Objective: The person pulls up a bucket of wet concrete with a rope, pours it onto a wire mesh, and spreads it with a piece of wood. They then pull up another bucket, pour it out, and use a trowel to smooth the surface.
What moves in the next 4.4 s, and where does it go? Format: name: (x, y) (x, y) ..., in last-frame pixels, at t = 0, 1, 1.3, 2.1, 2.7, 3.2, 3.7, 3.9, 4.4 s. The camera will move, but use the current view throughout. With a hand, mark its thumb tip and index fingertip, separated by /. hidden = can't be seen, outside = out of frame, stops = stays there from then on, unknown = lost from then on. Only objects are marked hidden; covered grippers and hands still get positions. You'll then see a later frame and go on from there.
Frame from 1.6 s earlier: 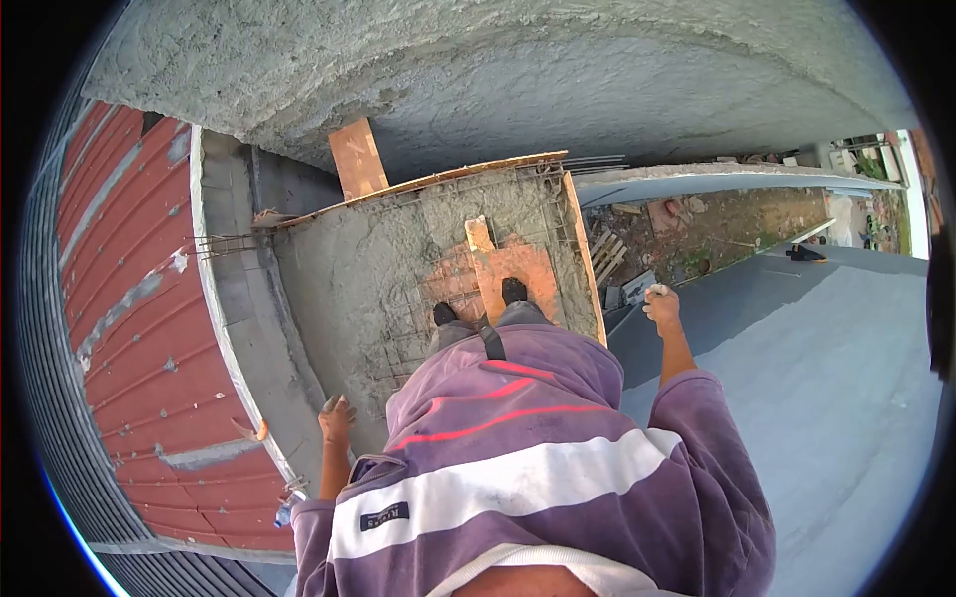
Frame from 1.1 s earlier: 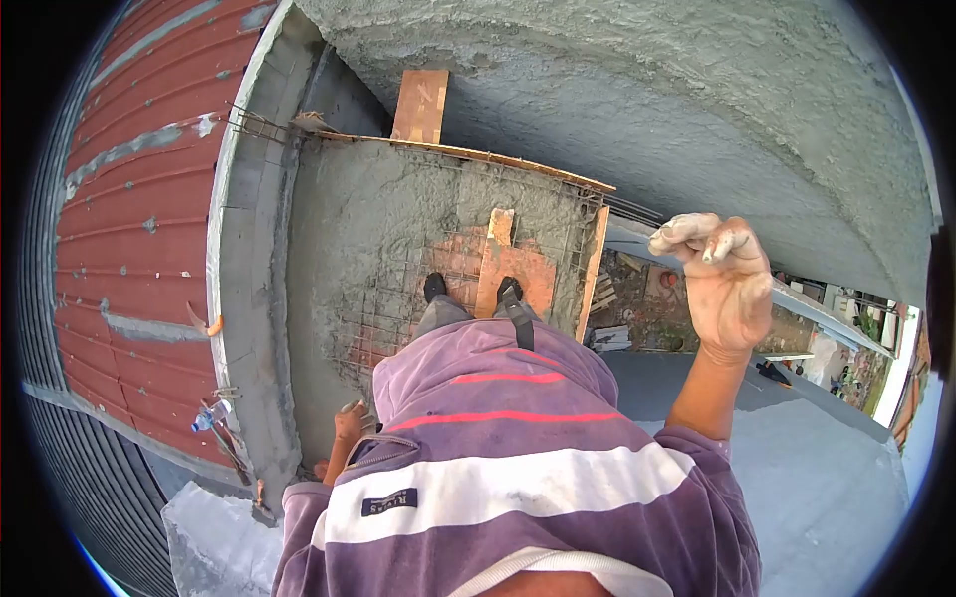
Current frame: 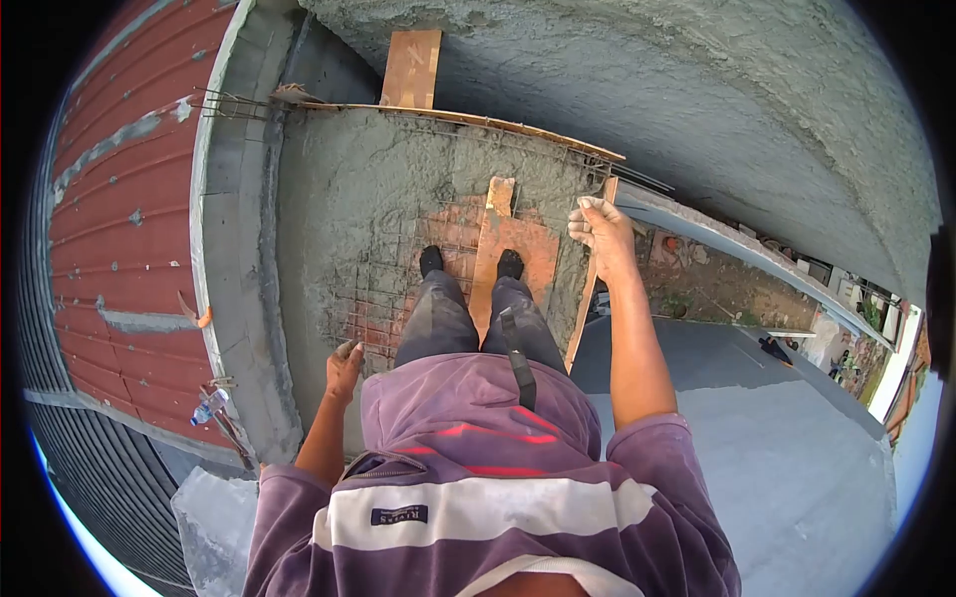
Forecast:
small plywood scrap: (500, 196) (500, 195) (499, 195) (499, 193) (498, 196) (489, 200) (484, 207) (483, 211) (473, 190)
left hand: (362, 347)/(358, 342) (417, 306)/(403, 283) stops
right hand: (584, 203)/(578, 206) (505, 192)/(517, 191) (505, 195)/(515, 194) (504, 200)/(510, 198) (505, 205)/(510, 206) (500, 213)/(501, 205) (492, 223)/(490, 212) (489, 229)/(486, 218) (483, 195)/(482, 191)

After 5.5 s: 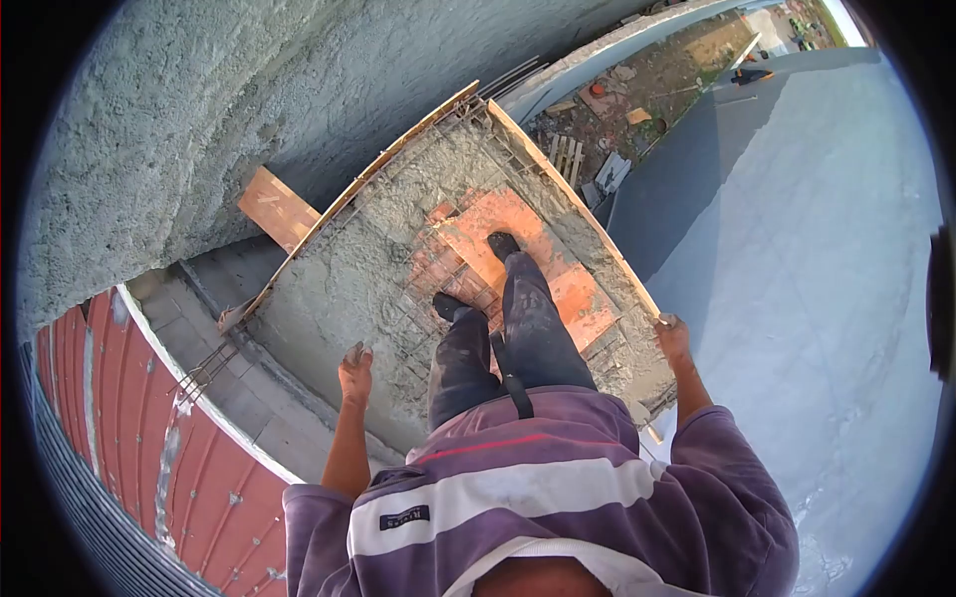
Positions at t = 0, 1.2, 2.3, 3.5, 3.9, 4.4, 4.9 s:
left hand: (369, 352)/(362, 346) (449, 253)/(437, 248) (499, 182)/(504, 165) (512, 224)/(506, 216) (512, 234)/(504, 225) (504, 246)/(502, 246) (513, 262)/(501, 261)
right hand: (653, 321)/(658, 316) (661, 380)/(660, 381) (588, 433)/(573, 439) (642, 418)/(633, 418) (624, 414)/(616, 414) (612, 411)/(608, 409) (613, 413)/(611, 410)

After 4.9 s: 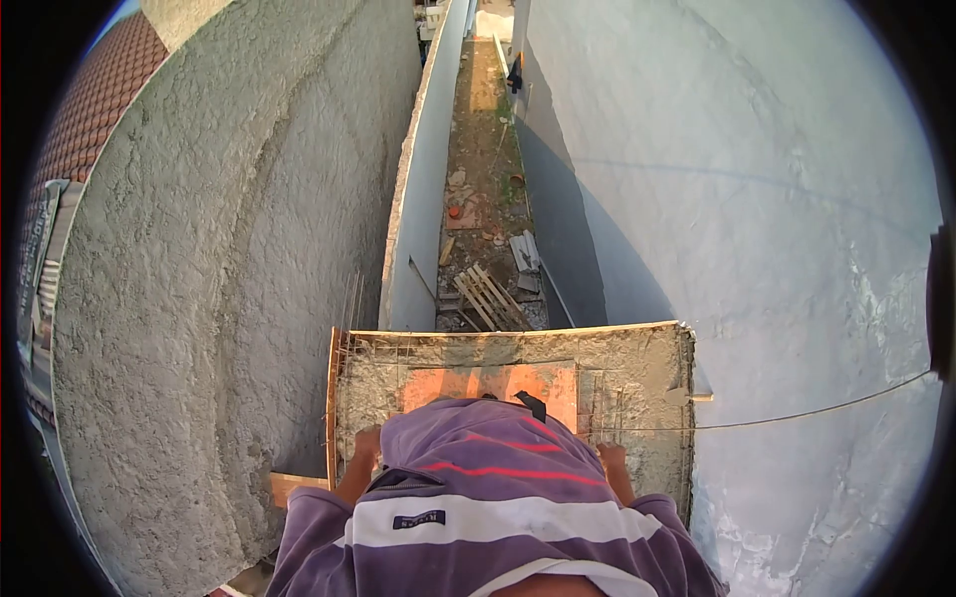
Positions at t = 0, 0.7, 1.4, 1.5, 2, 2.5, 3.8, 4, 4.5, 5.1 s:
long hooked metal rod: (792, 418) (792, 418) (792, 418) (792, 418) (792, 418) (792, 418) (792, 418) (792, 418) (798, 419) (766, 425)
left hand: (388, 433)/(389, 437) (383, 417)/(380, 413) (365, 433)/(363, 421) (362, 431)/(357, 418) (341, 449)/(335, 442) (333, 447)/(318, 440) (356, 420)/(355, 417) (378, 395)/(377, 394) (370, 382)/(369, 379) (366, 422)/(366, 417)
right hand: (593, 445)/(594, 443) (592, 461)/(597, 463) (578, 468)/(584, 464) (580, 462)/(586, 459) (576, 448)/(586, 446) (573, 429)/(577, 431) (615, 420)/(622, 421) (747, 414)/(767, 420) (826, 402)/(827, 427) (829, 402)/(814, 404)

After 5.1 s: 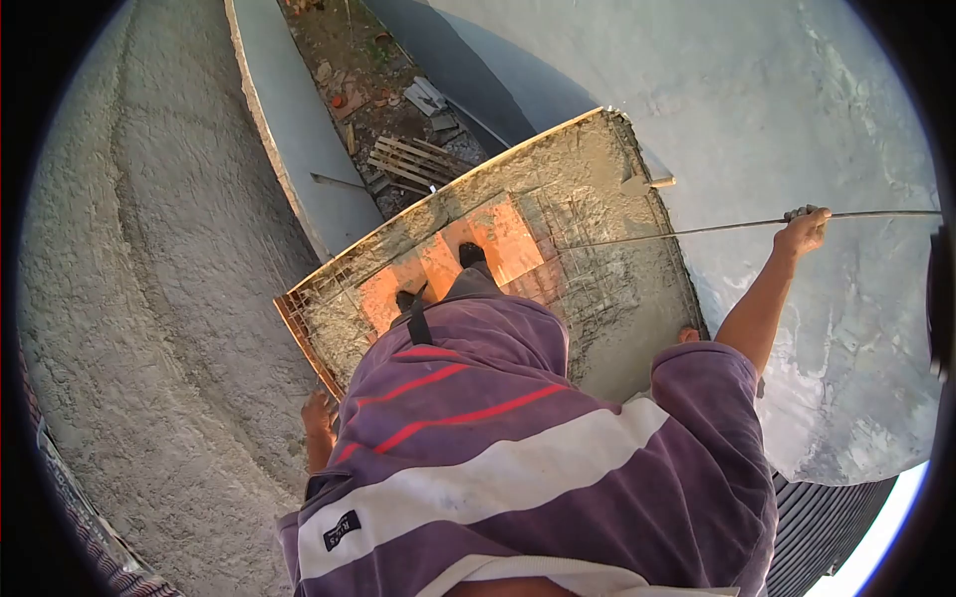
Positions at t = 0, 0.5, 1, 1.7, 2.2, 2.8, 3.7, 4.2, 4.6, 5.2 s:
long hooked metal rod: (747, 224) (729, 238) (492, 180) (329, 289) (236, 333) (175, 382) (209, 314) (244, 300) (261, 342) (265, 344)
left hand: (325, 393)/(324, 387) (337, 378)/(337, 372) (369, 415)/(371, 410) (389, 427)/(400, 422) (374, 426)/(371, 419) (333, 412)/(336, 407) (389, 429)/(391, 424) (428, 421)/(430, 417) (471, 414)/(479, 409) (530, 383)/(529, 378)
right hand: (827, 211)/(806, 210) (911, 223)/(872, 229) (763, 21)/(669, 69) (152, 171)/(220, 178) unknown

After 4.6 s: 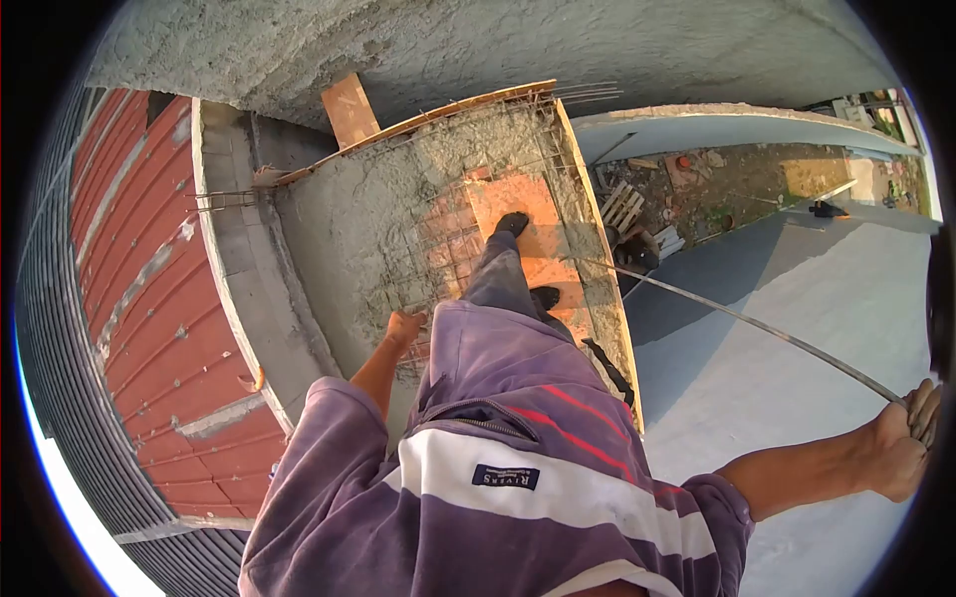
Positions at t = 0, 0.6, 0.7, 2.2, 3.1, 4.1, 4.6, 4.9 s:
long hooked metal rod: (739, 316) (687, 248) (685, 248) (705, 545) (721, 585) (815, 445) (697, 453) (690, 395)
left hand: (423, 312)/(424, 318) (455, 382)/(455, 376) (449, 374)/(449, 370) (605, 185)/(602, 181) (571, 207)/(569, 198) (789, 460)/(787, 446) (674, 405)/(689, 399) (571, 267)/(574, 249)

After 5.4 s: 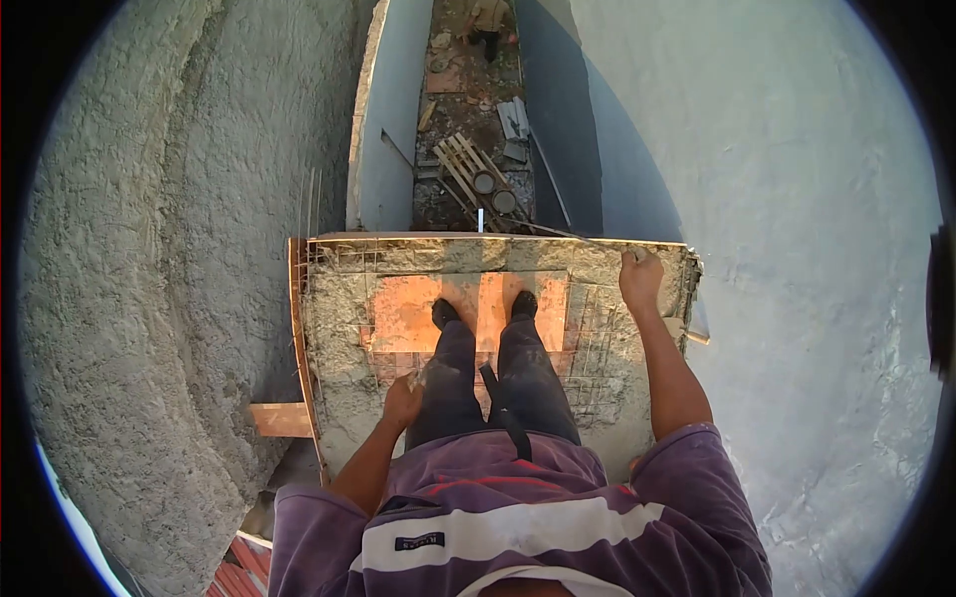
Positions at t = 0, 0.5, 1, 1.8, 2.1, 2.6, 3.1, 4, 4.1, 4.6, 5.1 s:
long hooked metal rod: (575, 236) (543, 198) (513, 200) (530, 214) (536, 218) (590, 202) (601, 212) (849, 523) hidden hidden outside
bucket of wet concrete: (503, 201) (503, 201) (503, 201) (503, 201) (503, 201) (509, 207) (526, 225) (654, 594) outside hidden outside
left hand: (421, 384)/(412, 371) (463, 369)/(445, 353) (461, 372)/(440, 356) (468, 371)/(445, 356) (470, 371)/(448, 356) (389, 410)/(388, 412) (383, 496)/(392, 500) unknown
right hand: (626, 251)/(629, 262) (566, 192)/(567, 192) (528, 192)/(529, 188) (547, 222)/(550, 218) (557, 224)/(558, 219) (643, 190)/(646, 178) (643, 199)/(644, 190) unknown

